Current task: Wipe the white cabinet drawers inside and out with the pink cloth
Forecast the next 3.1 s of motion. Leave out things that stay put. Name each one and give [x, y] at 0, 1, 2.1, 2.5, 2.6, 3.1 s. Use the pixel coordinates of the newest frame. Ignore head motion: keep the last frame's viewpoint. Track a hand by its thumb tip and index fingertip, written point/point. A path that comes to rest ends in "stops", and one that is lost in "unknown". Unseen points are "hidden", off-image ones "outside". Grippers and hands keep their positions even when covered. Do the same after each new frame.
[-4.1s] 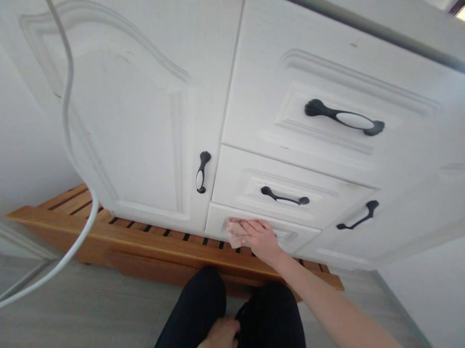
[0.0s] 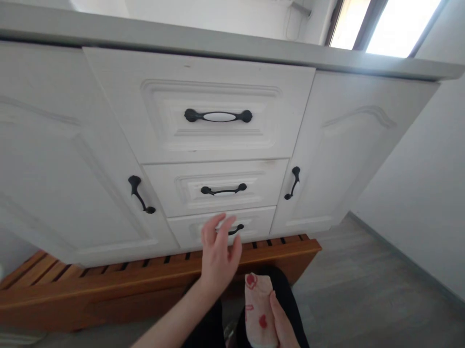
pink cloth: hidden [240, 306] [243, 312] [233, 310] [234, 310] [223, 305]
left hand: [234, 237]/[233, 219] [237, 301]/[231, 282] [229, 299]/[226, 288] [221, 296]/[224, 286] [221, 293]/[224, 284] [218, 294]/[224, 283]

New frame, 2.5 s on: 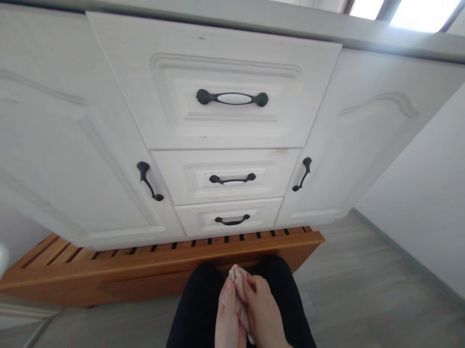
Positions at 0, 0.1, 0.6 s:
pink cloth: [241, 295] [242, 295] [231, 290]
right hand: [240, 295]/[238, 272] [243, 297]/[241, 274] [239, 312]/[228, 284]

